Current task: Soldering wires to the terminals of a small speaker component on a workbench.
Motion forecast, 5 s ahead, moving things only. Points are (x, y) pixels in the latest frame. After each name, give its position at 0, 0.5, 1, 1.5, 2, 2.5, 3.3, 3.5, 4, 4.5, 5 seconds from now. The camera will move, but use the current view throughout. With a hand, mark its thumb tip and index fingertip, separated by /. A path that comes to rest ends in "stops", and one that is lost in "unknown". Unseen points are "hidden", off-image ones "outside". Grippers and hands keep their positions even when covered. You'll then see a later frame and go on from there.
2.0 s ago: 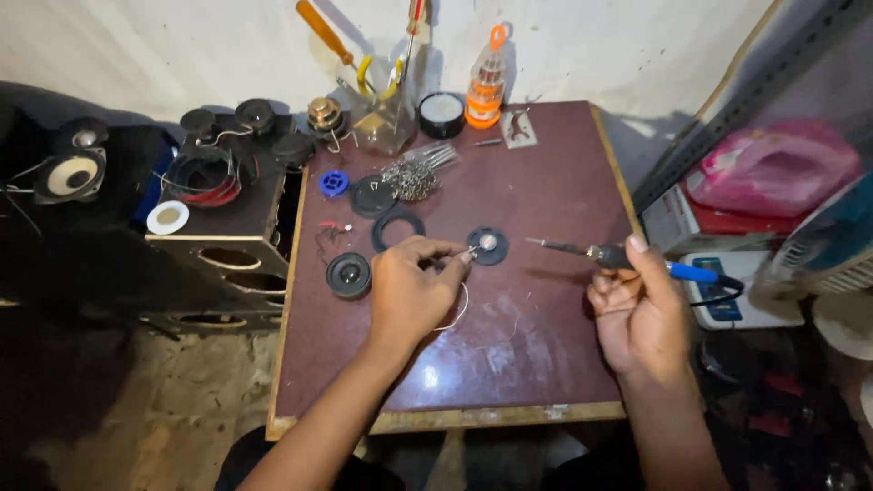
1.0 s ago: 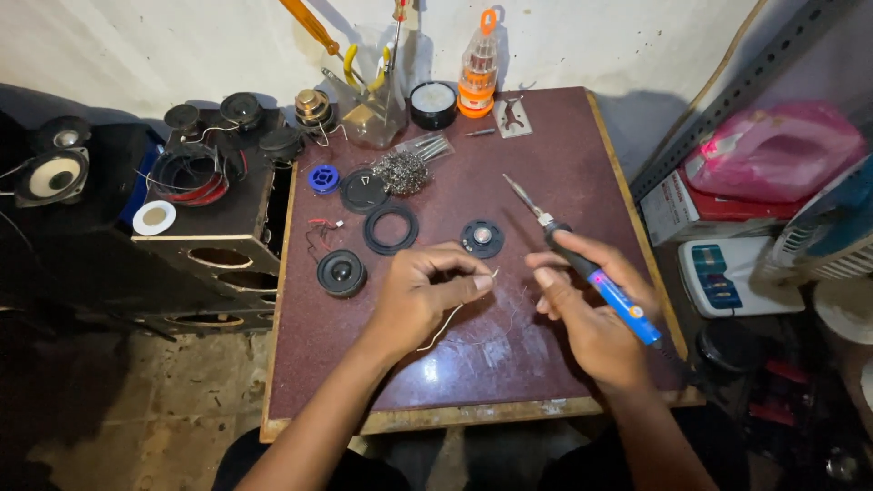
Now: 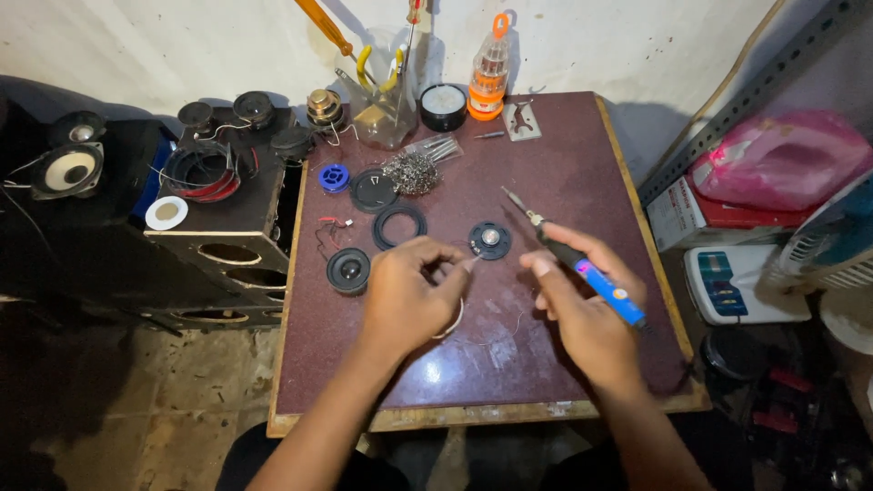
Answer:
blue soldering iron: (573, 259) (602, 255) (607, 256) (595, 255) (590, 259) (588, 263) (581, 269) stops
right hand: (541, 263)/(547, 230) (606, 245)/(589, 227) (585, 250)/(586, 237) (570, 246)/(571, 243) (564, 256)/(571, 244) (560, 262)/(567, 248) (553, 269)/(560, 253) stops

